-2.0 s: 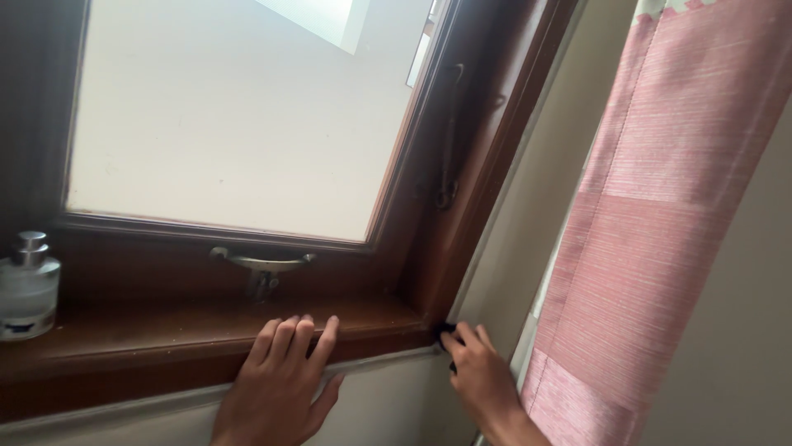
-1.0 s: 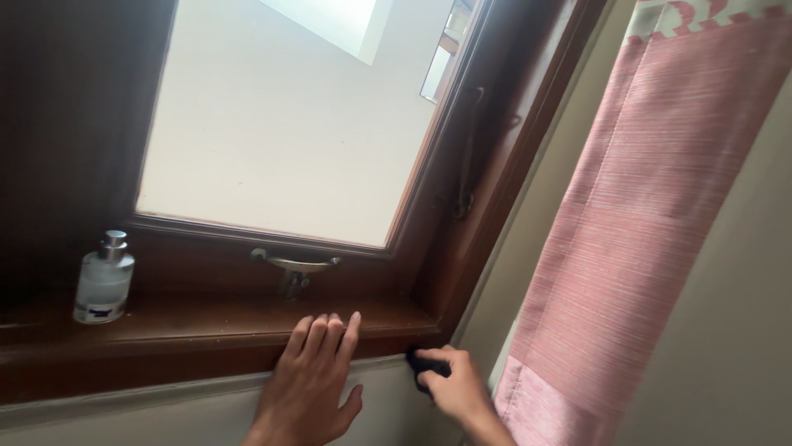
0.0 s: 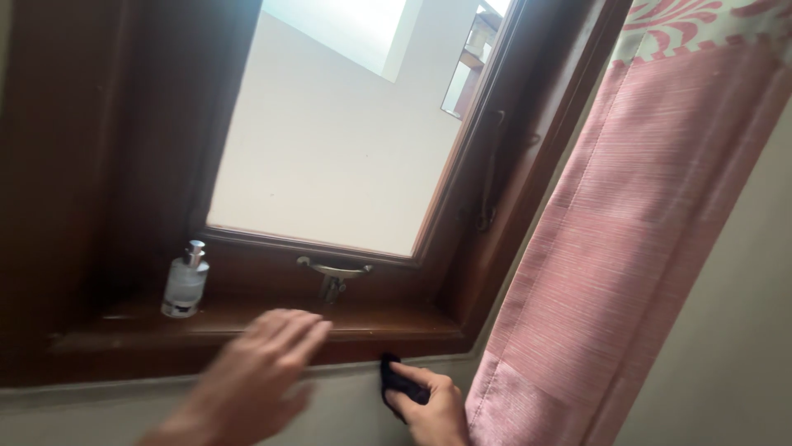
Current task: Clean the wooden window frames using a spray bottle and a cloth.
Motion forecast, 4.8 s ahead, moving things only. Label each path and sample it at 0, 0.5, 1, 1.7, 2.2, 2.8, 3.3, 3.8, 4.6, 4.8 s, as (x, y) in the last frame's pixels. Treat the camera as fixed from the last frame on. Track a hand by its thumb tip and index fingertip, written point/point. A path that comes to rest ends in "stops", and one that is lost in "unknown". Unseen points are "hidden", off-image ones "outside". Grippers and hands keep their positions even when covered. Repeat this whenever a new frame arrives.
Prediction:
black cloth: (400, 384) (273, 383) (161, 381) (114, 332) (138, 285) (80, 336) (223, 339) (302, 360) (434, 342) (440, 343)
left hand: (314, 384)/(324, 322) (94, 382)/(81, 301) (29, 406)/outside (40, 398)/outside (30, 406)/(0, 274) (26, 402)/(15, 277) (51, 379)/(65, 278) (247, 411)/(269, 331) (373, 377)/(375, 307) (363, 371)/(373, 305)
right hand: (389, 395)/(394, 361) (261, 394)/(272, 358) (147, 392)/(166, 353) (118, 347)/(118, 307) (136, 299)/(144, 264) (104, 365)/(75, 339) (228, 352)/(224, 319) (316, 378)/(304, 355) (443, 352)/(438, 338) (445, 349)/(447, 333)

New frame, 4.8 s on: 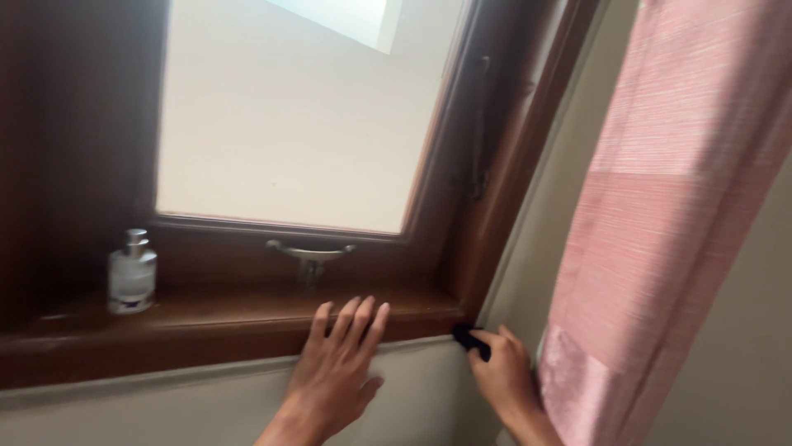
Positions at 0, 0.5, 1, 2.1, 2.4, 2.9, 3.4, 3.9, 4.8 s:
black cloth: (469, 339) (506, 250) (519, 209) (587, 131) (562, 165) (514, 246) (487, 282) (466, 336) (459, 344)
left hand: (380, 383)/(384, 304) (386, 364)/(372, 299) (396, 333)/(379, 303) (407, 302)/(399, 292) (410, 307)/(395, 299) (398, 315)/(387, 308) (388, 322)/(371, 317) (394, 310)/(380, 306) (404, 307)/(382, 307)
right hand: (475, 347)/(476, 328) (499, 255)/(500, 234) (528, 225)/(518, 203) (585, 149)/(585, 119) (555, 184)/(557, 161) (506, 265)/(508, 243) (484, 302)/(482, 278) (469, 340)/(468, 326) (462, 336)/(461, 325)

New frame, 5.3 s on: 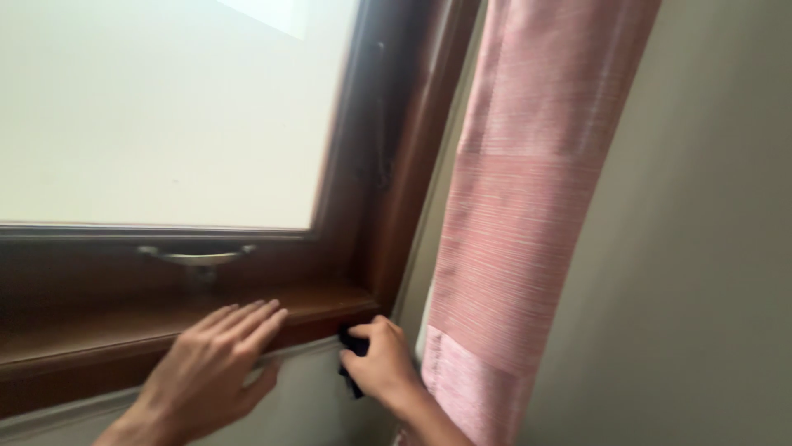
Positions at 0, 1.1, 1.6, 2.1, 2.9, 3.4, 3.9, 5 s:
black cloth: (353, 351) (172, 394) (75, 381) outside outside outside outside outside
left hand: (277, 357)/(274, 308) outside outside outside outside outside outside outside
right hand: (346, 347)/(353, 331) (179, 405)/(174, 368) (59, 393)/(45, 355) outside outside outside outside outside

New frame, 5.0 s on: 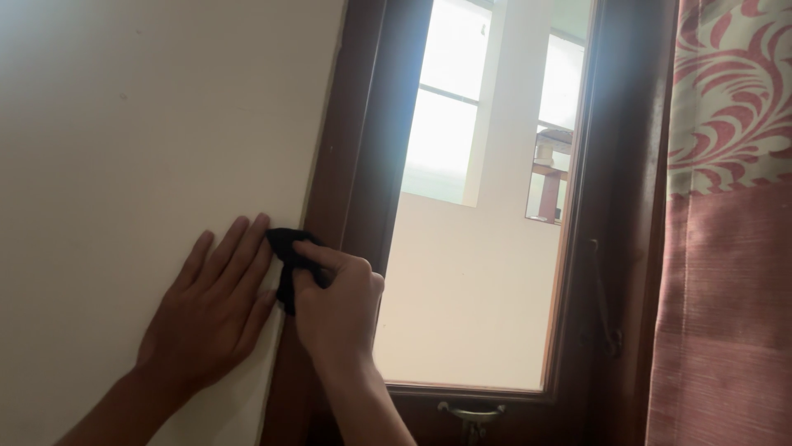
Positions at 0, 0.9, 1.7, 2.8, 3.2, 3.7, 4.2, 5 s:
black cloth: (292, 255) (254, 398) outside outside outside outside outside outside
left hand: (272, 291)/(267, 234) (236, 425)/(236, 359) outside/(223, 434) outside outside outside outside outside
right hand: (303, 265)/(301, 240) (268, 402)/(266, 370) outside outside outside/(617, 425) outside/(533, 438) outside/(514, 443) outside

